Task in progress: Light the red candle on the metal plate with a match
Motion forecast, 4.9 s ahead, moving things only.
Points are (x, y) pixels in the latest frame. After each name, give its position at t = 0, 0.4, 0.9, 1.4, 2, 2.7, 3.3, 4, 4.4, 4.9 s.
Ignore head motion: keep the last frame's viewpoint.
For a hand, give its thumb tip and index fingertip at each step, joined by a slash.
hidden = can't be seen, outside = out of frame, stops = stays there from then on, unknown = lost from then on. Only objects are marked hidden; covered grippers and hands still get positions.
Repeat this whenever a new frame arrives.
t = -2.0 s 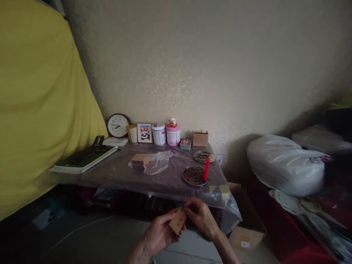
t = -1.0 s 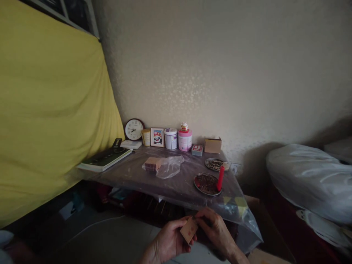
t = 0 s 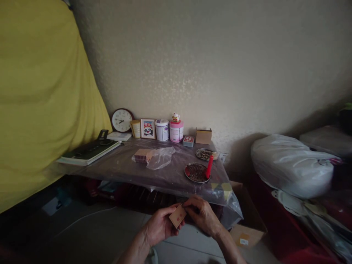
small brown matchbox: (178, 216) (178, 217) (179, 218) (178, 213) (179, 212) (183, 214) (182, 212) (176, 201) stops
wooden match: hidden hidden hidden hidden hidden (188, 200) (194, 194) (191, 195) (193, 193) (183, 199)
left hand: (175, 208)/(183, 207) (175, 208)/(183, 208) (177, 209)/(184, 208) (174, 206)/(183, 201) (175, 207)/(183, 198) (180, 227)/(184, 200) (180, 224)/(183, 196) (172, 209)/(174, 191) (172, 205)/(174, 193) (175, 205)/(178, 199)
right hand: (188, 208)/(184, 209) (188, 210)/(185, 213) (189, 210)/(186, 214) (189, 207)/(187, 207) (186, 201)/(186, 204) (189, 201)/(190, 203) (202, 192)/(203, 195) (199, 193)/(198, 191) (199, 193)/(198, 191) (186, 203)/(184, 201)

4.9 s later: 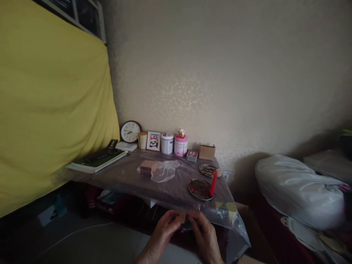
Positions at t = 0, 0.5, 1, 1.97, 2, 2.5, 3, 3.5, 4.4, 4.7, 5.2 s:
small brown matchbox: (180, 219) (182, 218) (182, 218) (180, 216) (180, 216) (181, 216) (183, 217) (181, 215) (181, 208) (185, 208) (188, 209)
wooden match: (187, 215) hidden hidden hidden hidden hidden hidden hidden (197, 203) (192, 207) (193, 208)
left hand: (180, 221)/(182, 215) (181, 224)/(184, 215) (181, 223)/(184, 216) (180, 220)/(182, 215) (179, 219)/(182, 215) (179, 218)/(182, 215) (179, 218)/(182, 215) (178, 216)/(180, 213) (178, 207)/(181, 205) (182, 210)/(185, 206) (185, 209)/(187, 205)
right hand: (190, 219)/(187, 218) (191, 219)/(188, 219) (191, 220)/(188, 219) (189, 221)/(186, 218) (189, 221)/(186, 218) (191, 218)/(188, 218) (191, 218)/(189, 217) (192, 217)/(189, 217) (203, 204)/(201, 205) (198, 214)/(195, 210) (201, 216)/(197, 212)

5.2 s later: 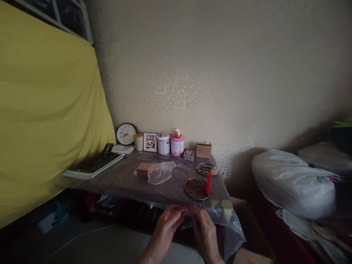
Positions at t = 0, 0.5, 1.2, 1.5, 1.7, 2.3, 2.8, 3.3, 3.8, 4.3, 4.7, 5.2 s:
small brown matchbox: (182, 212) (180, 215) (180, 216) (180, 216) (181, 216) (183, 215) (181, 212) (182, 213) (177, 209) (171, 206) (168, 207) (167, 206)
wooden match: (188, 211) (189, 211) (186, 212) (186, 212) (187, 212) (191, 216) (196, 209) (192, 212) (199, 207) (204, 205) (209, 203) (214, 192)
left hand: (179, 212)/(181, 208) (179, 217)/(182, 213) (179, 220)/(183, 212) (180, 220)/(183, 212) (179, 219)/(183, 213) (180, 216)/(182, 213) (178, 214)/(181, 210) (181, 215)/(183, 212) (173, 211)/(176, 208) (166, 209)/(170, 205) (163, 209)/(167, 205) (162, 208)/(165, 203)
right hand: (195, 218)/(192, 215) (194, 216)/(193, 215) (191, 219)/(189, 215) (191, 220)/(189, 216) (192, 218)/(190, 214) (199, 221)/(195, 218) (203, 213)/(201, 211) (197, 221)/(194, 218) (206, 211)/(204, 209) unknown

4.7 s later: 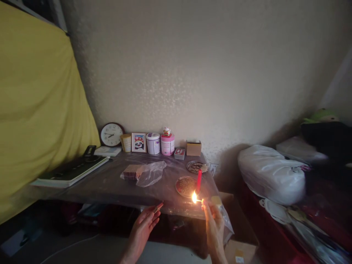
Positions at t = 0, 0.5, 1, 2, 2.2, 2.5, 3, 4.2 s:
wooden match: (199, 200) (203, 189) (205, 175) (209, 171) (209, 171) (208, 171) (209, 170) (204, 170)
right hand: (205, 203)/(202, 204) (211, 191)/(208, 194) (212, 177)/(211, 179) (214, 174)/(216, 175) (214, 175)/(216, 175) (213, 175)/(216, 175) (213, 174)/(215, 174) (209, 172)/(208, 174)

